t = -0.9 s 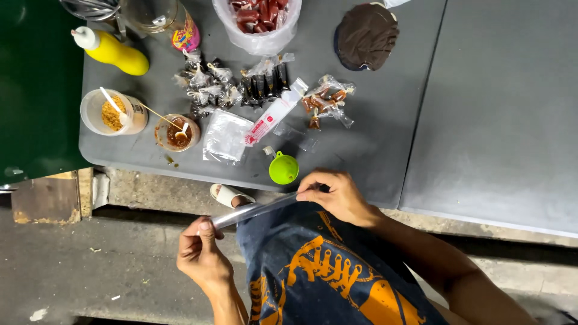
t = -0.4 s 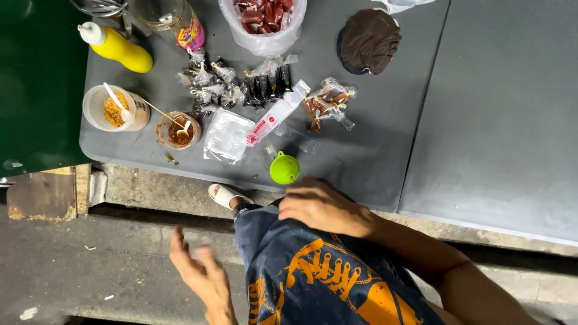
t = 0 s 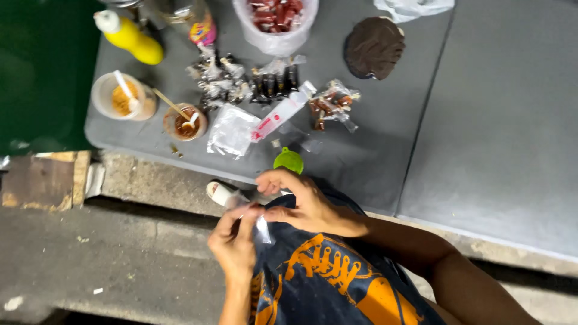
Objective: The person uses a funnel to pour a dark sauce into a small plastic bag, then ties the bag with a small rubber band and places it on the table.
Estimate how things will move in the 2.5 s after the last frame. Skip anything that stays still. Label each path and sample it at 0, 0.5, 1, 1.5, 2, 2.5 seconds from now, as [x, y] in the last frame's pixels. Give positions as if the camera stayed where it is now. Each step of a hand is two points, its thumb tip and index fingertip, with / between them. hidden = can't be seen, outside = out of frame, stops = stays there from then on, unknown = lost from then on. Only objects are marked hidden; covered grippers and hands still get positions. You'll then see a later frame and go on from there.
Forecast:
small clear plastic bag: [253, 217] [249, 202] [251, 203] [280, 206] [271, 243] [286, 208]
left hand: [255, 209]/[257, 209] [221, 189]/[217, 190] [215, 202]/[208, 198] [253, 228]/[255, 223] [252, 251]/[253, 248] [249, 243]/[253, 243]
right hand: [263, 216]/[259, 183] [274, 197]/[270, 197] [281, 194]/[280, 190] [291, 245]/[283, 216] [274, 239]/[272, 229] [303, 191]/[298, 188]

